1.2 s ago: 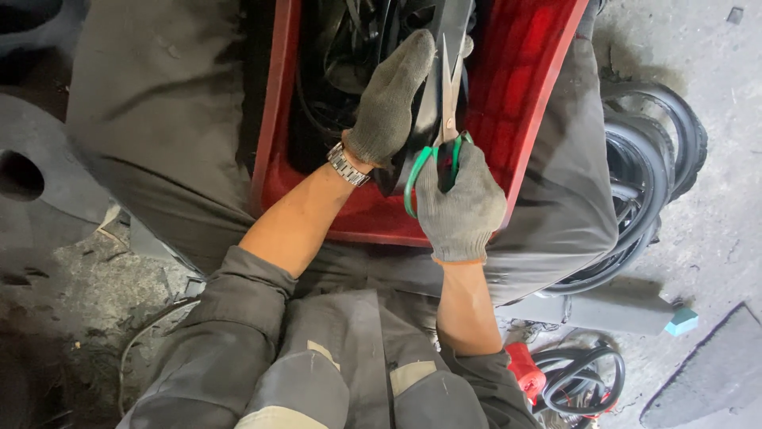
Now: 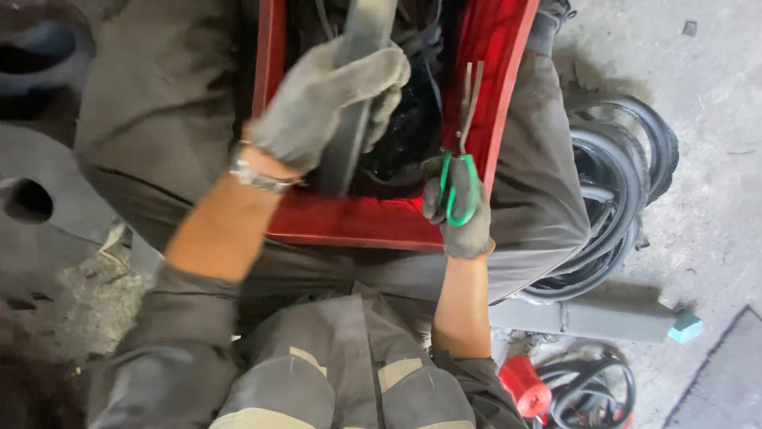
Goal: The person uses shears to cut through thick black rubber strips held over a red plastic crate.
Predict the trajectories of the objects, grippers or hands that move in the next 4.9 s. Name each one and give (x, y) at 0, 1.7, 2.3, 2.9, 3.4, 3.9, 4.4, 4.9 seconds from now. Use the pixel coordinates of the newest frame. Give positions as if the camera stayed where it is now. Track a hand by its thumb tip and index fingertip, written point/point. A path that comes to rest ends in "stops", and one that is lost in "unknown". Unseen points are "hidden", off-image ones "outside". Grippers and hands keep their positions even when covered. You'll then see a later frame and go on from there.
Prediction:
green-handled shears: (462, 153) (528, 181) (626, 197) outside (536, 314) (573, 264) (615, 272) outside
black rubber ring: (357, 89) (496, 43) (515, 172) (700, 369) (648, 396) stops
black rubber ring with ragged edge: hidden hidden hidden (702, 297) (702, 297) (702, 297) (695, 282) outside
left hand: (395, 57)/(401, 76) outside (562, 219)/(571, 177) (423, 70)/(409, 60) (382, 23)/(378, 20) (484, 171)/(485, 162) (475, 168)/(473, 160) (462, 166)/(456, 159)
right hand: (456, 164)/(433, 165) (524, 171)/(488, 182) (597, 215)/(580, 198) (707, 399)/(713, 396) (546, 304)/(542, 301) (561, 262)/(564, 272) (598, 264)/(597, 278) outside

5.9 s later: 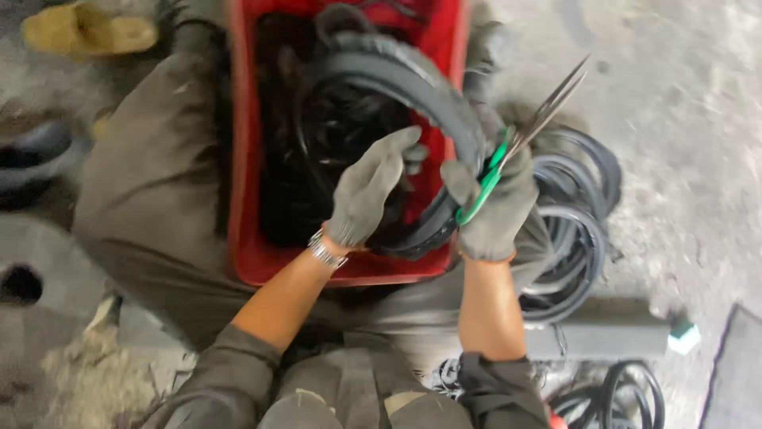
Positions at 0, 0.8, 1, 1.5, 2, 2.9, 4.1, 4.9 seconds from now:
green-handled shears: (512, 145) (456, 182) (448, 164) (467, 132) (455, 142) (457, 188) (474, 199) (490, 206)
black rubber ring with ragged edge: (391, 149) (291, 130) (309, 134) (324, 127) (318, 136) (305, 156) (325, 158) (288, 158)
left hand: (399, 162)/(414, 137) (397, 169)/(394, 167) (390, 158)/(394, 160) (413, 185)/(410, 174) (333, 120)/(330, 116) (354, 110)/(361, 101) (354, 153)/(343, 133) (410, 189)/(396, 176)
right hand: (443, 162)/(485, 121) (403, 199)/(430, 168) (410, 169)/(424, 158) (446, 133)/(433, 139) (407, 160)/(428, 147) (426, 194)/(432, 179) (456, 191)/(448, 195) (456, 221)/(452, 191)

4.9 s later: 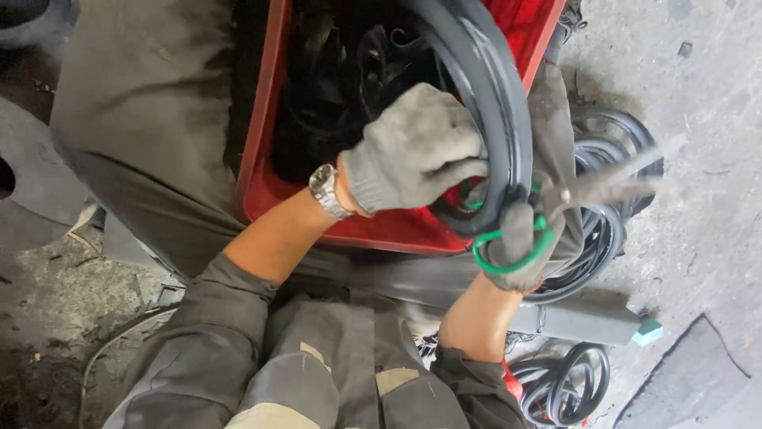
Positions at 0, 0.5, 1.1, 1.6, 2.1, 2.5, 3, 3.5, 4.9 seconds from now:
green-handled shears: (554, 203) (517, 164) (508, 200) (502, 198) (507, 160) (501, 181) (499, 179) (499, 149) (520, 188)
black rubber ring with ragged edge: (470, 107) (455, 96) (424, 110) (442, 99) (434, 93) (430, 99) (428, 101) (440, 95) (450, 92)
left hand: (485, 165)/(475, 146) (417, 105)/(419, 100) (419, 76)/(426, 58) (448, 119)/(452, 91) (408, 84)/(410, 66) (383, 77)/(376, 48) (428, 81)/(434, 72) (440, 131)/(431, 117) (451, 126)/(451, 106)
right hand: (514, 210)/(510, 174) (487, 156)/(477, 156) (484, 204)/(477, 184) (463, 216)/(458, 176) (479, 153)/(465, 161) (483, 178)/(467, 175) (471, 192)/(467, 155) (469, 162)/(465, 135) (470, 177)/(468, 146)

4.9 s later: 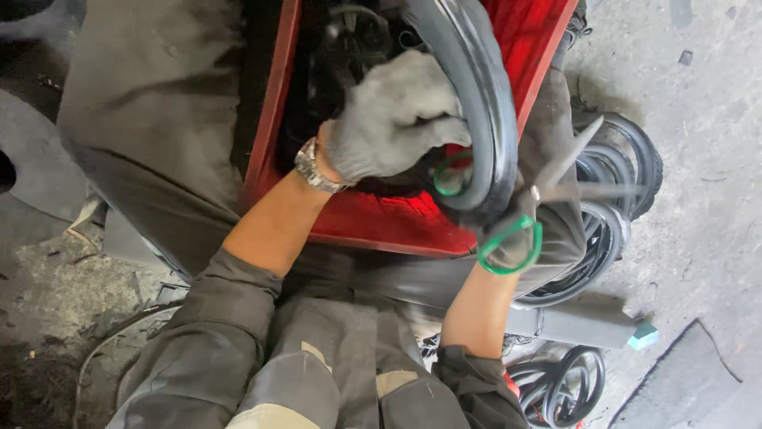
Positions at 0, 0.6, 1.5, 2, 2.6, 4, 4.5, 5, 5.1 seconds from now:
green-handled shears: (530, 198) (542, 180) (477, 171) (479, 175) (518, 159) (549, 107) (549, 84) (508, 111) (502, 117)
black rubber ring with ragged edge: (464, 101) (467, 94) (421, 124) (441, 110) (447, 105) (461, 90) (459, 86) (459, 80) (455, 79)
left hand: (466, 135)/(466, 116) (395, 60)/(387, 65) (436, 104)/(444, 91) (464, 113)/(455, 103) (347, 249)/(351, 249) (436, 220)/(437, 218) (334, 213)/(324, 216) (436, 174)/(448, 142) (423, 176)/(440, 151)
right hand: (480, 185)/(479, 155) (523, 173)/(503, 171) (460, 177)/(446, 155) (454, 172)/(436, 158) (500, 156)/(472, 154) (546, 95)/(509, 104) (548, 66)/(506, 81) (493, 98)/(461, 109) (486, 104)/(457, 113)

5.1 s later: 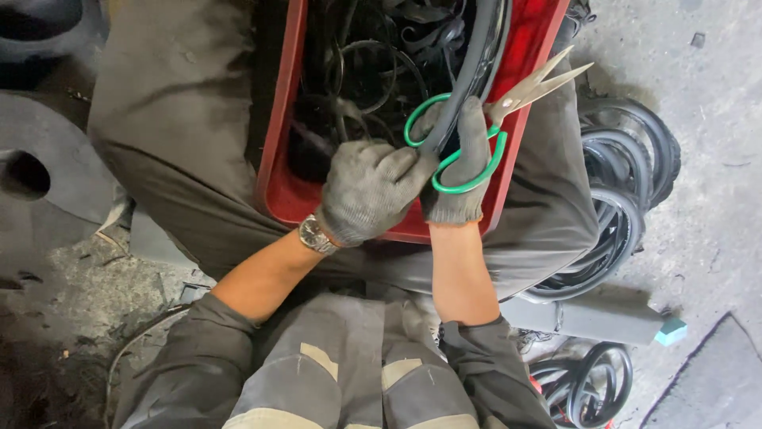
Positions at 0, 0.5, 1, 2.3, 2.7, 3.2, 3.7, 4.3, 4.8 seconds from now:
green-handled shears: (493, 114) (499, 107) (556, 77) (576, 85) (553, 90) (586, 81) (502, 177) (487, 201) (514, 244)
black rubber ring with ragged edge: (441, 77) (444, 82) (458, 74) (476, 59) (460, 61) (473, 66) (449, 115) (420, 132) (436, 137)
left hand: (415, 179)/(429, 155) (429, 177)/(424, 152) (408, 231)/(416, 230) (403, 149)/(383, 113) (429, 159)/(433, 156) (354, 184)/(342, 185) (457, 93)/(477, 34) (450, 46)/(431, 46) outside
right hand: (475, 102)/(446, 112) (482, 97)/(453, 104) (552, 67)/(521, 73) (601, 48)/(559, 62) (593, 54)/(552, 60) (595, 71)/(556, 90) (480, 186)/(457, 175) (458, 224)/(447, 189) (489, 259)/(479, 222)

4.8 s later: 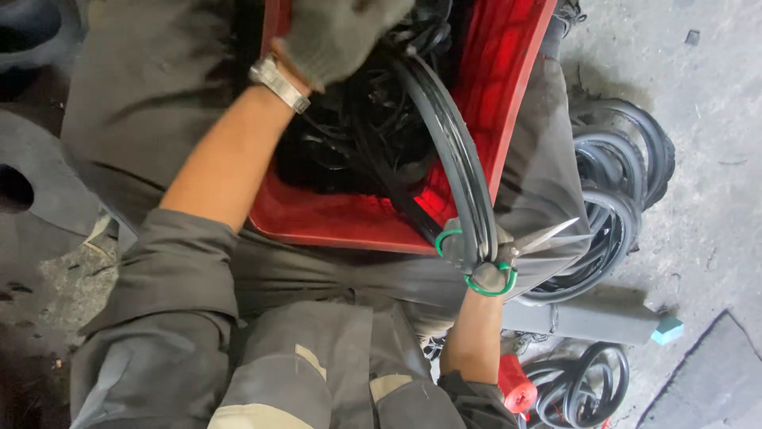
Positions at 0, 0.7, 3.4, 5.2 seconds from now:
green-handled shears: (502, 253) (499, 202) (541, 243) (542, 226)
black rubber ring with ragged edge: (423, 149) (437, 142) (448, 154) (442, 141)
left hand: (400, 7)/outside (483, 79)/(414, 81) (355, 26)/(350, 32) unknown
right hand: (478, 267)/(468, 231) (466, 222)/(460, 181) (529, 242)/(515, 211) (538, 234)/(531, 203)

